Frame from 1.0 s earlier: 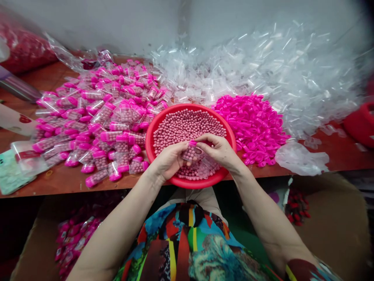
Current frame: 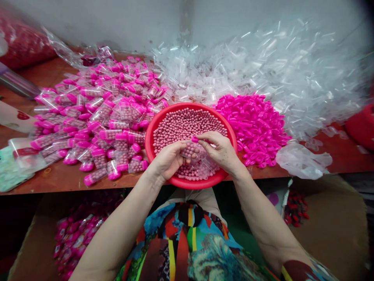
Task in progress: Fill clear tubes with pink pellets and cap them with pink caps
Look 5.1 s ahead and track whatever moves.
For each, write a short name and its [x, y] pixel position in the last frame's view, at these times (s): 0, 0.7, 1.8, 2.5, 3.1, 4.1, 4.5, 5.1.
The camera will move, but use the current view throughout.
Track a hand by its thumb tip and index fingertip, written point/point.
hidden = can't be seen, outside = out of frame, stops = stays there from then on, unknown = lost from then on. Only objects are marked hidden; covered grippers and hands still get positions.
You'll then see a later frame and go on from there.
clear plastic tube: [191, 151] [189, 150] [188, 152] [189, 153] [186, 145] hidden hidden hidden
pink cap: [195, 140] [191, 139] [194, 145] [194, 149] [187, 137] hidden hidden hidden
clear plastic tube: hidden hidden hidden hidden hidden [198, 139] [200, 135] [203, 129]
left hand: [189, 146]/[197, 145] [193, 145]/[197, 142] [195, 147]/[198, 149] [201, 153]/[201, 153] [191, 140]/[194, 138] [201, 143]/[201, 137] [186, 131]/[187, 135] [209, 134]/[208, 129]
right hand: [200, 142]/[196, 139] [196, 140]/[194, 141] [202, 139]/[193, 139] [195, 128]/[185, 126] [183, 149]/[184, 136] [203, 136]/[200, 135] [222, 134]/[217, 134] [234, 139]/[232, 140]

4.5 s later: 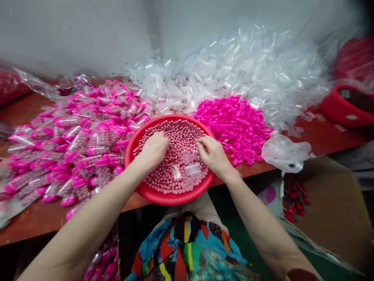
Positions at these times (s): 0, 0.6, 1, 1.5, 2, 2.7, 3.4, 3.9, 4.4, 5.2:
clear plastic tube: [177, 148] [179, 141] [172, 160] [168, 169] [169, 168] [168, 169] [170, 167] [170, 167] [170, 163] [168, 168]
pink cap: hidden hidden [193, 142] [170, 159] [170, 157] [169, 157] [170, 157] [170, 157] [174, 154] [168, 158]
left hand: [167, 144]/[170, 147] [185, 145]/[185, 140] [175, 168]/[178, 153] [171, 164]/[175, 158] [170, 166]/[176, 160] [169, 164]/[173, 162] [170, 163]/[173, 163] [171, 163]/[175, 160] [168, 161]/[172, 158] [172, 164]/[175, 161]
right hand: [199, 142]/[195, 143] [218, 142]/[217, 143] [198, 146]/[195, 137] [176, 163]/[167, 156] [173, 160]/[167, 153] [174, 159]/[166, 155] [176, 164]/[166, 156] [176, 161]/[168, 156] [180, 158]/[171, 152] [174, 160]/[166, 158]

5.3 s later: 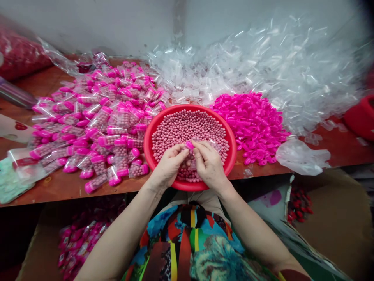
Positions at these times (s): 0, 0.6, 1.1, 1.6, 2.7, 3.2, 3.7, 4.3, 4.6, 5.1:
clear plastic tube: [189, 155] [192, 159] [194, 163] [187, 144] hidden hidden hidden hidden hidden hidden
pink cap: [190, 145] [198, 154] [201, 159] [193, 140] hidden hidden hidden hidden hidden hidden
clear plastic tube: hidden hidden hidden hidden hidden [199, 136] [189, 151] [171, 148] stops
pink cap: hidden hidden hidden hidden hidden hidden [200, 137] [191, 138] [188, 134] [185, 136]
left hand: [194, 150]/[193, 151] [198, 156]/[197, 160] [201, 161]/[202, 165] [195, 144]/[195, 144] [188, 136]/[190, 137] [204, 140]/[204, 140] [192, 148]/[196, 145] [171, 136]/[175, 141] [170, 132]/[176, 138] [171, 141]/[176, 135]
right hand: [194, 150]/[186, 143] [203, 124]/[178, 124] [202, 131]/[175, 130] [200, 117]/[186, 110] [252, 127]/[246, 125] [238, 137]/[238, 139] [207, 140]/[201, 132] [199, 134]/[195, 136] [191, 140]/[193, 140] [188, 136]/[190, 136]

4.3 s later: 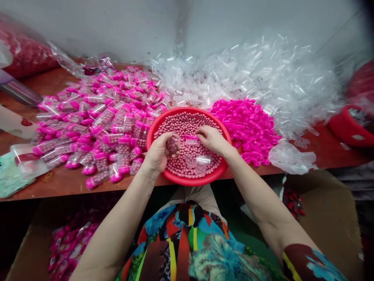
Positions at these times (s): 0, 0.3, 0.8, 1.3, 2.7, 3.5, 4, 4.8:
clear plastic tube: [173, 144] [173, 141] [173, 142] [185, 147] [186, 151] [189, 152] [189, 149] hidden
pink cap: [191, 138] [188, 135] [185, 136] [188, 136] [191, 144] [194, 146] [189, 140] hidden
left hand: [174, 133]/[177, 138] [172, 130]/[178, 136] [174, 138]/[177, 133] [187, 145]/[190, 140] [193, 146]/[194, 147] [195, 146]/[196, 149] [195, 141]/[197, 143] [187, 138]/[186, 142]
right hand: [198, 134]/[194, 136] [190, 140]/[192, 140] [188, 137]/[190, 137] [192, 141]/[190, 134] [198, 141]/[187, 138] [211, 121]/[192, 116] [183, 155]/[187, 139] [192, 140]/[188, 138]

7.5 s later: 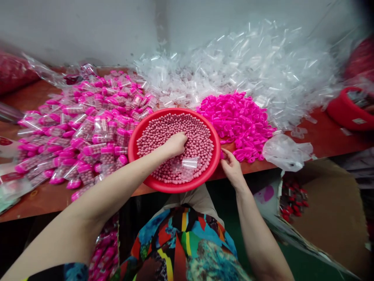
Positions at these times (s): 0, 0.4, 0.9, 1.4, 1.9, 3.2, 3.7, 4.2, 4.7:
clear plastic tube: hidden [179, 138] [179, 139] [179, 140] [171, 154] [169, 156] [169, 155] [166, 156] [167, 160]
pink cap: hidden [229, 143] [203, 143] [205, 139] [184, 142] [183, 140] [170, 144] [166, 147] [172, 152]
left hand: [182, 147]/[186, 148] [183, 142]/[186, 136] [181, 143]/[186, 145] [184, 143]/[186, 138] [170, 148]/[180, 145] [165, 149]/[177, 148] [171, 153]/[176, 148] [168, 150]/[171, 147] [172, 154]/[176, 153]
right hand: [220, 159]/[220, 149] [230, 147]/[228, 140] [206, 146]/[204, 139] [208, 142]/[207, 134] [187, 143]/[185, 141] [181, 144]/[181, 136] [176, 146]/[170, 142] [171, 152]/[161, 147] [177, 136]/[171, 130]

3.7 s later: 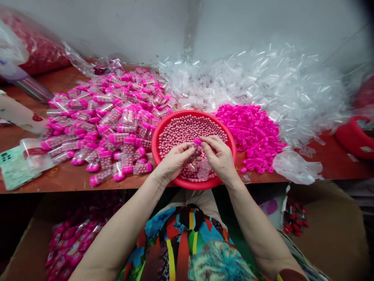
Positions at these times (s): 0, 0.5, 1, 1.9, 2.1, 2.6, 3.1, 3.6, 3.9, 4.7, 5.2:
clear plastic tube: [195, 151] [191, 152] [193, 155] [188, 147] [188, 148] hidden hidden hidden hidden hidden hidden
pink cap: [198, 141] [192, 143] [199, 148] [190, 139] [188, 140] hidden hidden hidden hidden hidden hidden
clear plastic tube: hidden hidden hidden hidden hidden [193, 164] [196, 155] [199, 146] [201, 145] [205, 141] [201, 143]
left hand: [199, 149]/[201, 146] [194, 147]/[195, 145] [199, 150]/[201, 151] [191, 140]/[191, 140] [192, 142]/[194, 140] [164, 112]/[164, 114] [196, 168]/[200, 170] [194, 149]/[202, 141] [191, 142]/[191, 143] [204, 141]/[205, 142] [209, 145]/[202, 141]
right hand: [203, 143]/[197, 139] [196, 148]/[187, 143] [208, 134]/[200, 128] [182, 153]/[189, 128] [184, 153]/[188, 136] [197, 137]/[196, 120] [203, 160]/[201, 162] [201, 149]/[196, 144] [219, 138]/[214, 134] [240, 143]/[241, 143] [215, 146]/[223, 132]

